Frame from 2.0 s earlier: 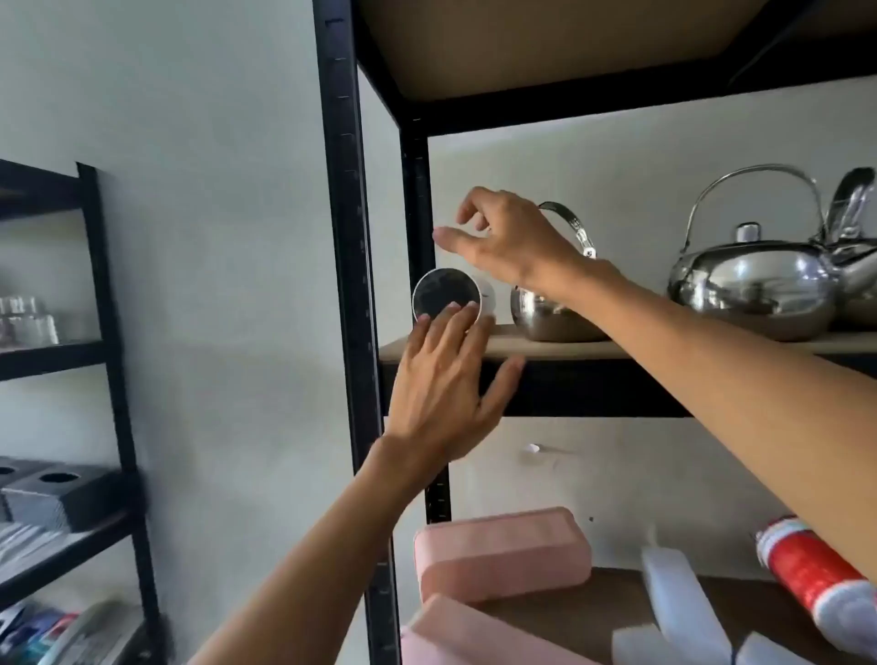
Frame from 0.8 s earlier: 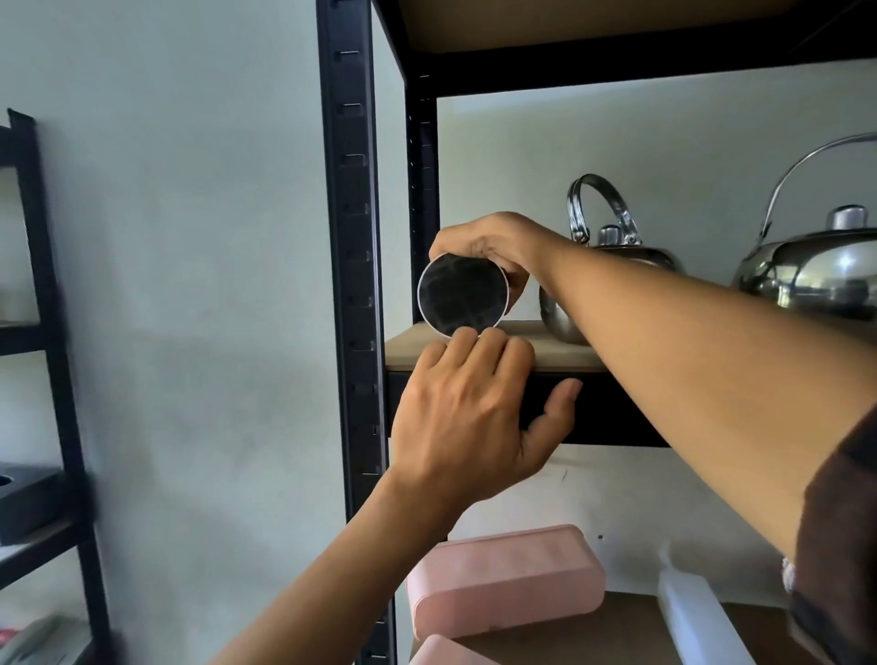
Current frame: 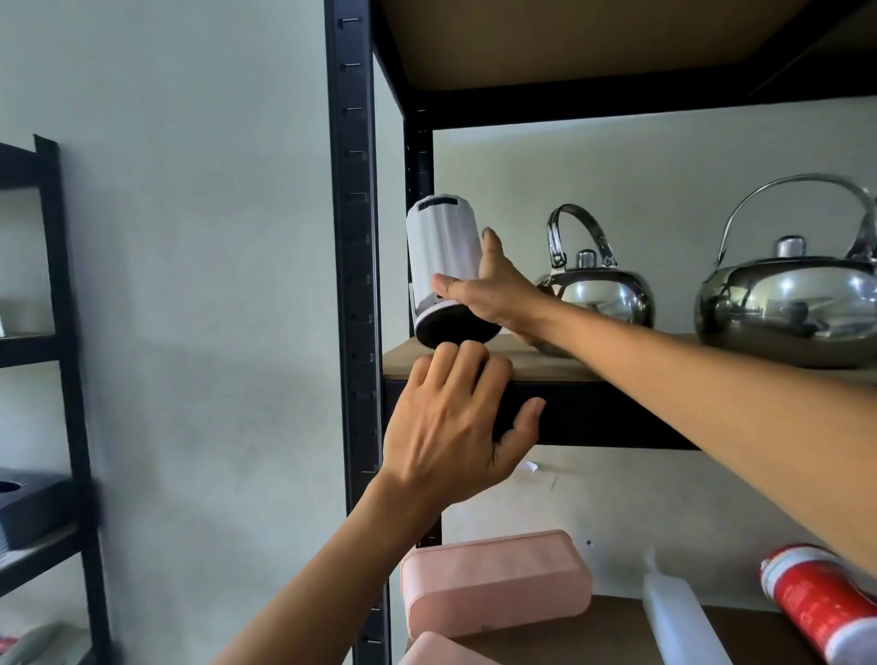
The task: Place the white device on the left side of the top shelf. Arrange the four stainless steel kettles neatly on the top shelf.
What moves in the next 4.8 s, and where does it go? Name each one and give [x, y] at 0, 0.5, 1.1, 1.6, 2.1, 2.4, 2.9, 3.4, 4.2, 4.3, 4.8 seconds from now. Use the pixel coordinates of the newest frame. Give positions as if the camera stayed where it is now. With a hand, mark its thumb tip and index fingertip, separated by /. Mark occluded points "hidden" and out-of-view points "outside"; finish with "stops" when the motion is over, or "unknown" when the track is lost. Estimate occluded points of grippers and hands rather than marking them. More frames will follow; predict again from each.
small stainless steel kettle: [593, 307] [593, 307] [593, 307] [593, 307] [593, 307] [593, 307] [593, 307] [593, 307] [599, 312] [598, 313] [612, 311]
left hand: [528, 385]/[487, 374] [521, 393]/[489, 368] [524, 393]/[492, 370] [524, 392]/[494, 367] [524, 394]/[492, 374] [522, 394]/[493, 374] [524, 394]/[492, 374] [524, 393]/[492, 373] [551, 388]/[514, 374] stops
right hand: [433, 277]/[479, 234] [443, 330]/[476, 277] [434, 321]/[486, 283] [428, 322]/[490, 283] [438, 217]/[502, 209] [406, 208]/[455, 219] [419, 218]/[440, 217] [417, 213]/[456, 209] [520, 236]/[585, 250] [523, 247]/[582, 255] [545, 232]/[596, 242]

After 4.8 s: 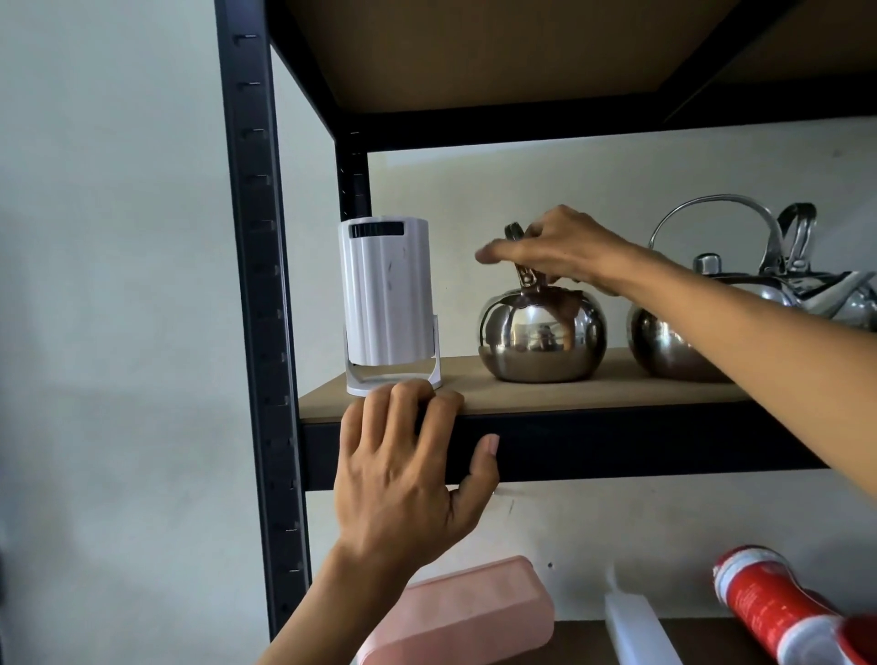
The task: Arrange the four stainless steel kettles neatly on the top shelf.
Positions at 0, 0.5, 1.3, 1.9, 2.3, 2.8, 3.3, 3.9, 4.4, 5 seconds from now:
small stainless steel kettle: [541, 335] [543, 334] [537, 332] [534, 331] [500, 334] [496, 335] [507, 335] stops
right hand: [476, 254]/[527, 263] [515, 241]/[514, 244] [517, 227]/[503, 240] [516, 228]/[508, 239] [530, 226]/[493, 239] [497, 244]/[502, 250] [507, 233]/[519, 223] [504, 235]/[514, 223] [504, 235]/[514, 226] [496, 232]/[516, 226]

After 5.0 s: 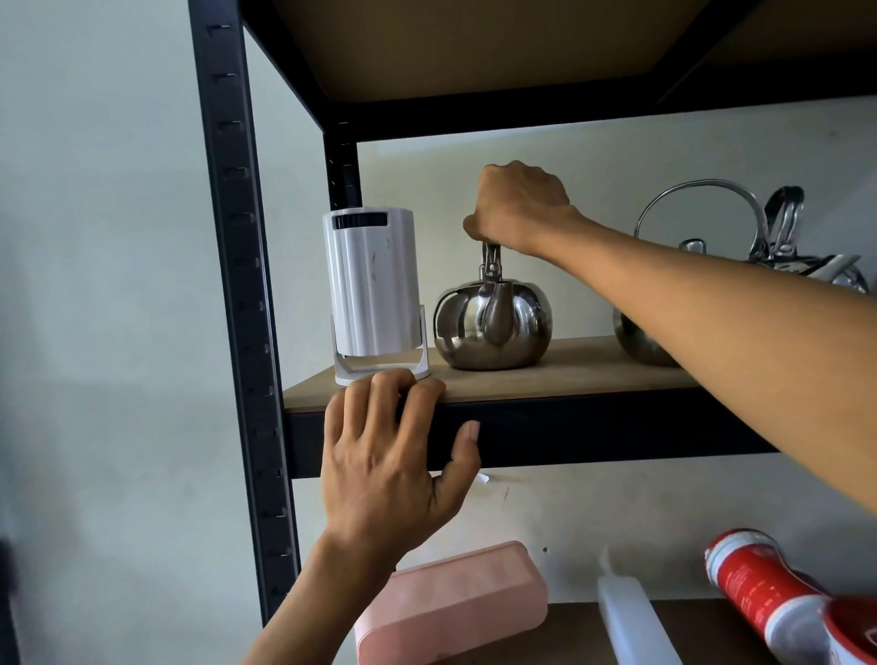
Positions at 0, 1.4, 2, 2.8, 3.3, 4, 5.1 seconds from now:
large stainless steel kettle: [688, 314] [744, 312] [742, 312] [713, 314] [700, 314] [685, 316] [685, 316]
small stainless steel kettle: [824, 276] [824, 276] [824, 276] [824, 276] [824, 276] [824, 276] [809, 303]
left hand: [462, 409]/[429, 392] [637, 396]/[582, 384] [633, 400]/[581, 385] [634, 401]/[579, 383] [634, 401]/[579, 383] [637, 398]/[579, 383] [825, 397]/[759, 374]
right hand: [482, 221]/[501, 214] [672, 187]/[675, 196] [710, 184]/[707, 186] [671, 189]/[687, 200] [672, 190]/[688, 201] [690, 164]/[705, 203] [786, 199]/[792, 201]

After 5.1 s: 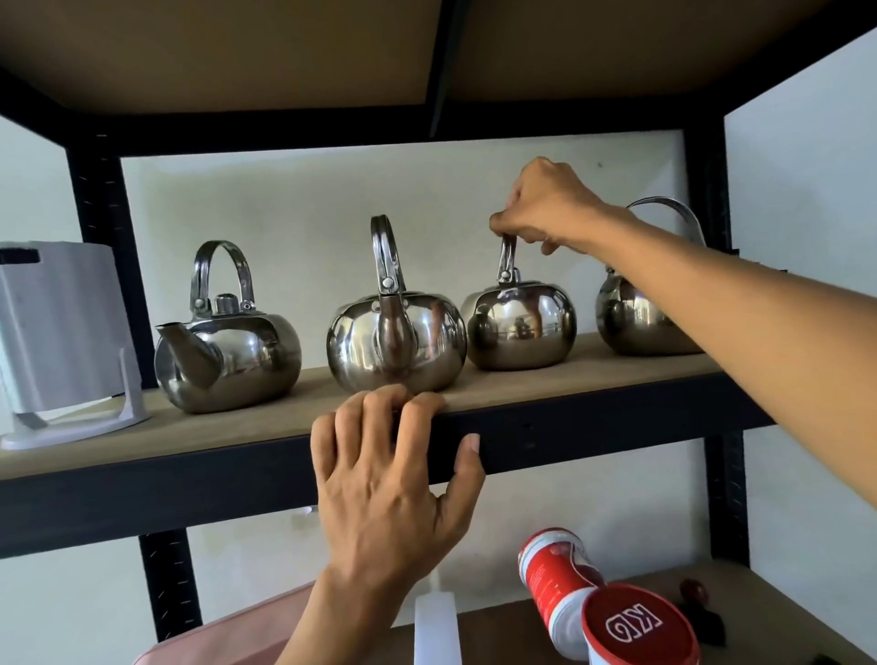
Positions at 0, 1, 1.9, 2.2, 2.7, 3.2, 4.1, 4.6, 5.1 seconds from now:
small stainless steel kettle: [519, 325] [540, 323] [537, 324] [533, 325] [531, 324] stops
left hand: [465, 425]/[429, 403] [534, 401]/[490, 395] stops
right hand: [499, 227]/[512, 229] [545, 222]/[527, 224] [529, 231]/[515, 224] [526, 229]/[509, 227] [520, 228]/[507, 227] [515, 219]/[512, 225] [507, 208]/[511, 228] [506, 213]/[510, 230] [532, 245]/[481, 196]

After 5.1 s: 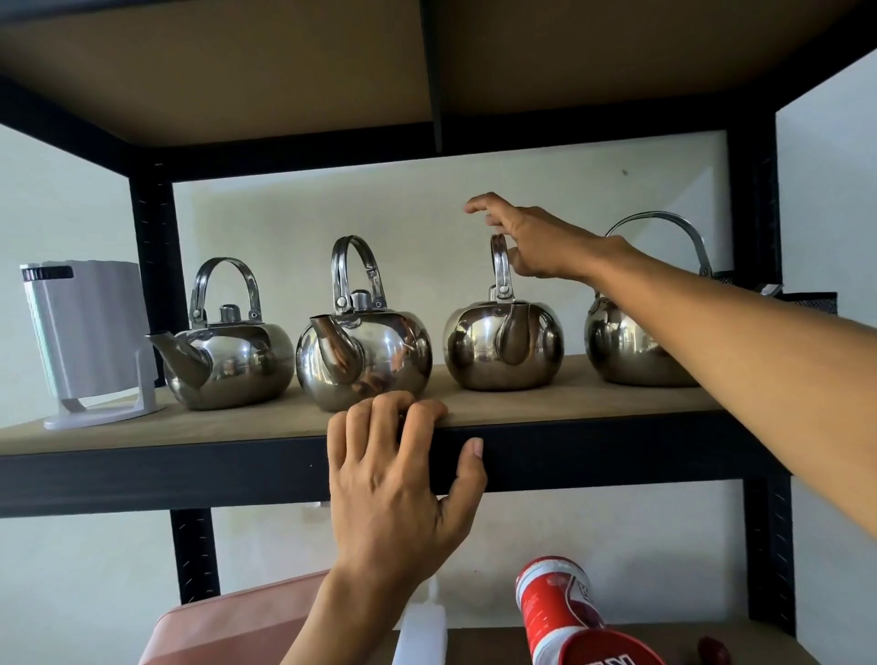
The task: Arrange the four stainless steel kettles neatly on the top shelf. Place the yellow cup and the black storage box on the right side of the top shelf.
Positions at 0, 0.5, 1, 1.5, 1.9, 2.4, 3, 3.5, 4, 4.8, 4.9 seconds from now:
left hand: [467, 431]/[434, 416] [585, 428]/[542, 414] [650, 423]/[599, 408] [650, 428]/[601, 405] [648, 427]/[597, 407] [650, 426]/[596, 406] [649, 425]/[593, 406] [651, 426]/[594, 405] [651, 426]/[594, 405] [828, 419]/[755, 403] [837, 410]/[762, 399]
right hand: [519, 262]/[466, 213] [555, 224]/[540, 201] [639, 213]/[622, 214] [620, 218]/[611, 222] [634, 219]/[633, 232] [642, 216]/[652, 212] [639, 212]/[644, 207] [642, 212]/[652, 206] [611, 174]/[668, 200] [771, 310]/[776, 287] [778, 330]/[779, 296]

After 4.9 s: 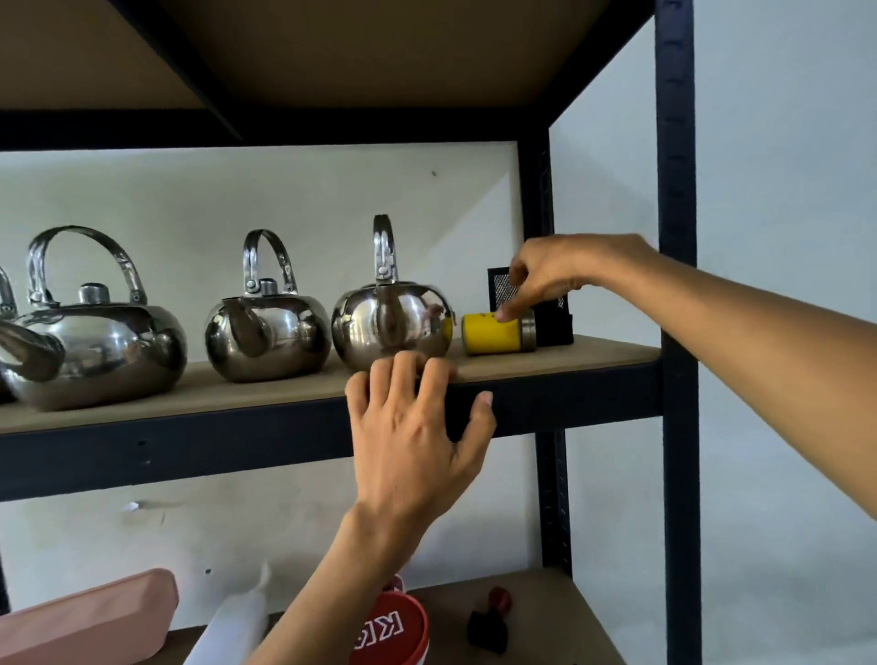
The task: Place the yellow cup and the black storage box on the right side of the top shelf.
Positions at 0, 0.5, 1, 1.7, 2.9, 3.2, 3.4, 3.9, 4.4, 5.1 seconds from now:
yellow smiley cup: [497, 333] [498, 333] [495, 328] [481, 321] stops
right hand: [490, 320]/[514, 291] [497, 338]/[529, 316] [500, 339]/[512, 314] [486, 311]/[449, 285] [467, 305]/[464, 288] [473, 305]/[460, 284] [475, 305]/[461, 285] [475, 306]/[460, 286] [528, 269]/[520, 268] [541, 303]/[554, 291]

